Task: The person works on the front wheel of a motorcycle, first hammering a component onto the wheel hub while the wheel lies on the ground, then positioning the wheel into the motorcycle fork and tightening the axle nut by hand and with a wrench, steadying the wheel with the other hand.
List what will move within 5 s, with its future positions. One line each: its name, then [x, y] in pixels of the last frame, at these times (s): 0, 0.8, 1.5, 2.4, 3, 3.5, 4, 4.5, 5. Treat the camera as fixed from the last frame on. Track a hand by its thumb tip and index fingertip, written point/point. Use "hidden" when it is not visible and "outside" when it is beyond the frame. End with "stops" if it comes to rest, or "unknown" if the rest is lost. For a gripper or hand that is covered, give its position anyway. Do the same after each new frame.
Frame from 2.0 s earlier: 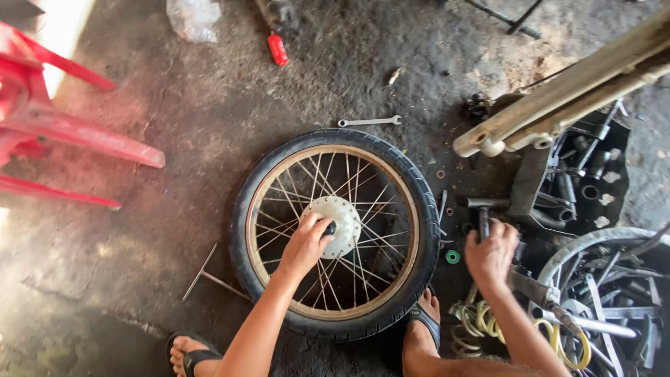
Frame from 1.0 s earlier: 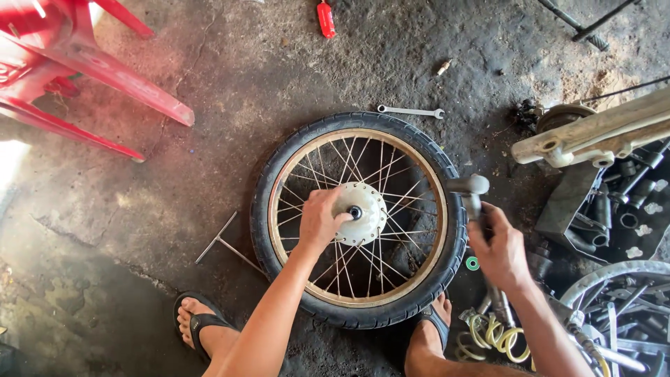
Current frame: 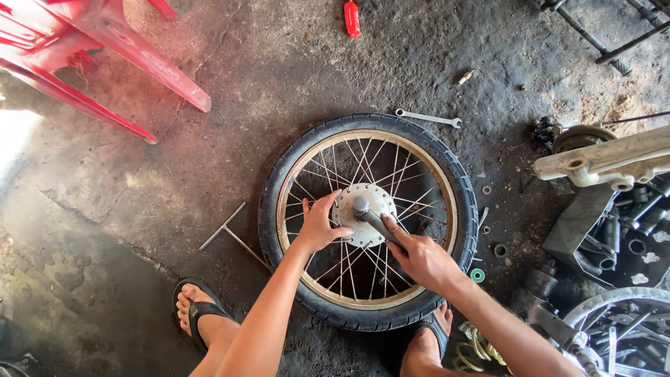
spoked motorcycle wheel: [367, 220] [367, 220] [367, 220] [363, 221] [358, 234] [344, 239] [423, 290] [530, 299] [628, 336]
metal hammer: [381, 226] [378, 236] [387, 231] [520, 271] [513, 302] stops
motorcycle front fork with dark blue fender: [607, 158] [607, 158] [607, 158] [607, 158] [607, 158] outside outside outside outside
left hand: [351, 234]/[338, 187] [352, 232]/[339, 188] [350, 232]/[336, 187] [443, 311]/[438, 270] [406, 348]/[401, 257] [187, 325]/[226, 218] [337, 297]/[344, 186] [517, 283]/[571, 183] [564, 271]/outside
right hand: [390, 248]/[386, 212] [386, 259]/[383, 223] [392, 255]/[395, 217] [494, 282]/[520, 267] [669, 212]/[644, 194] outside/[648, 186] [629, 199]/[647, 179] [651, 204]/[664, 194] [645, 203]/[646, 207]

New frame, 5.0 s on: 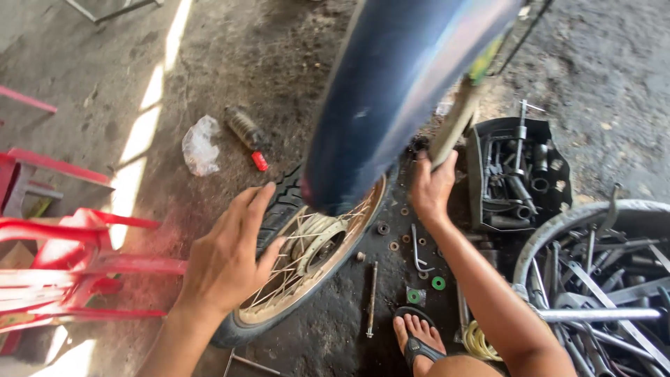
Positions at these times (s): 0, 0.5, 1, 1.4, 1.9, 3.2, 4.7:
spoked motorcycle wheel: [306, 251] [327, 221] [305, 193] [299, 219] [307, 219] [309, 204] [306, 194]
round drum brake plate: hidden hidden hidden [447, 191] [456, 225] [378, 222] [393, 230]
left hand: [291, 238]/[276, 176] [324, 165]/[320, 105] [322, 169]/[318, 101] [301, 154]/[307, 102] [307, 157]/[305, 134] [338, 150]/[322, 100] [346, 150]/[321, 88]
right hand: [427, 154]/[437, 154] [476, 125]/[472, 122] [467, 81]/[477, 71] [441, 141]/[443, 140] [460, 181]/[433, 180] [406, 210]/[390, 208] [394, 203]/[378, 203]

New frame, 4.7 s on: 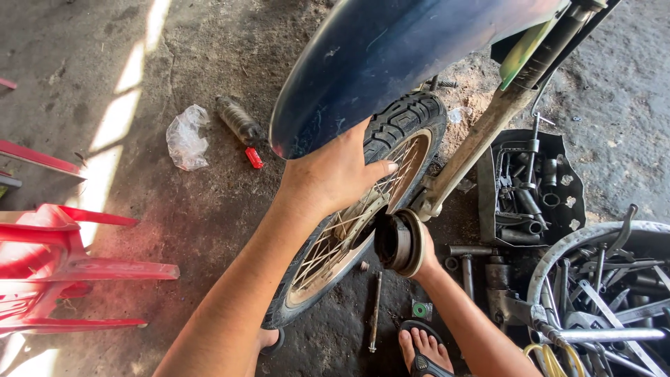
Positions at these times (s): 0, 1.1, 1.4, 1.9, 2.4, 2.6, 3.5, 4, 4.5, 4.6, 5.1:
spoked motorcycle wheel: [351, 215] [363, 283] [374, 275] [406, 233] [398, 223] [393, 226] [388, 227] [384, 230] [384, 238] [382, 237] [416, 242]
motorcycle front fork with dark blue fender: [408, 63] [408, 63] [512, 111] [533, 120] [541, 131] [529, 144] [532, 146] [529, 141] [548, 133] [554, 133] [585, 75]
round drum brake plate: [400, 242] [402, 245] [399, 240] [394, 233] [389, 225] [408, 225] [400, 225] [398, 226] [398, 237] [395, 237] [412, 225]
long axle bolt: [376, 311] [376, 311] [376, 311] [376, 311] [376, 311] [376, 311] [407, 275] [407, 261] [407, 235] [407, 234] [503, 203]
left hand: [393, 167]/[367, 96] [453, 157]/[445, 135] [427, 124]/[446, 134] [441, 152]/[433, 107] [454, 153]/[428, 94] [447, 149]/[420, 98] [438, 149]/[416, 101] [434, 137]/[439, 122] [457, 182]/[451, 173] [468, 175]/[454, 169] [522, 164]/[493, 161]
right hand: [408, 217]/[392, 216] [425, 217]/[414, 208] [428, 215]/[417, 206] [423, 206]/[412, 200] [415, 215]/[411, 214] [407, 244]/[412, 242] [421, 299]/[426, 291] [440, 293]/[436, 285] [423, 216]/[424, 208] [430, 213]/[429, 202] [411, 235]/[399, 232]

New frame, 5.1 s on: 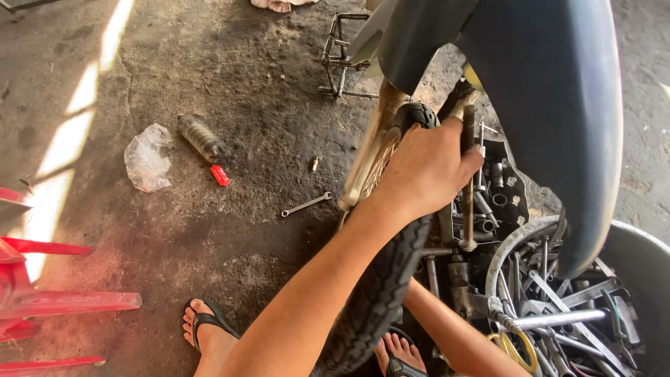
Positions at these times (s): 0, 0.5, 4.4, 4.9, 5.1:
spoked motorcycle wheel: [389, 239] [404, 227] hidden hidden hidden
motorcycle front fork with dark blue fender: [518, 79] [434, 103] stops
long axle bolt: [468, 178] [407, 168] [300, 185] stops
left hand: [477, 155]/[453, 155] [394, 143]/[397, 156] [362, 273]/[368, 259] [354, 273]/[365, 257] [348, 276]/[359, 264]
right hand: [384, 235]/[371, 234] [385, 252]/[375, 250] unknown

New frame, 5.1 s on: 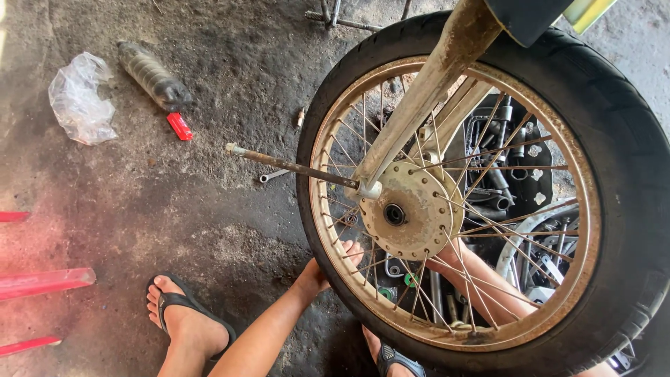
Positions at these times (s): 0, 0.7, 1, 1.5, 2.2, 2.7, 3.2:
spoked motorcycle wheel: hidden [453, 199] [447, 196] [448, 197] [438, 201] [432, 203] [425, 204]
round drum brake plate: hidden [448, 201] [447, 199] [450, 200] [436, 202] [429, 205] [422, 205]
small metal axle spacer: hidden hidden [321, 261] [316, 268] [322, 269] stops
left hand: [345, 266]/[359, 253] [319, 267]/[326, 259] [317, 266]/[319, 255] [315, 266]/[316, 259] [322, 273]/[319, 262] [327, 276]/[326, 264] [329, 267]/[331, 258]

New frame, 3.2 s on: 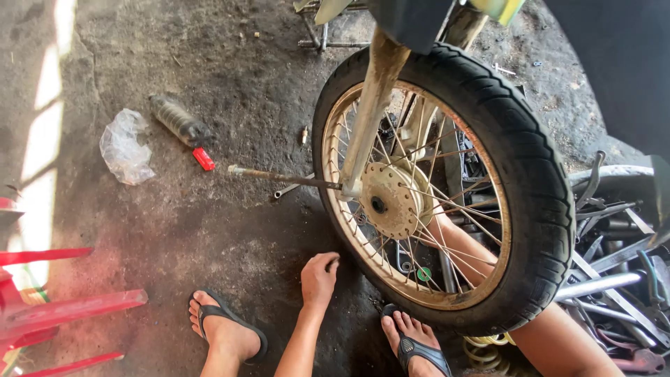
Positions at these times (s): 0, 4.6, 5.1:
motorcycle front fork with dark blue fender: [461, 42] [508, 55] [514, 55]
left hand: [335, 261]/[335, 252] [354, 197]/[358, 175] [356, 197]/[360, 181]

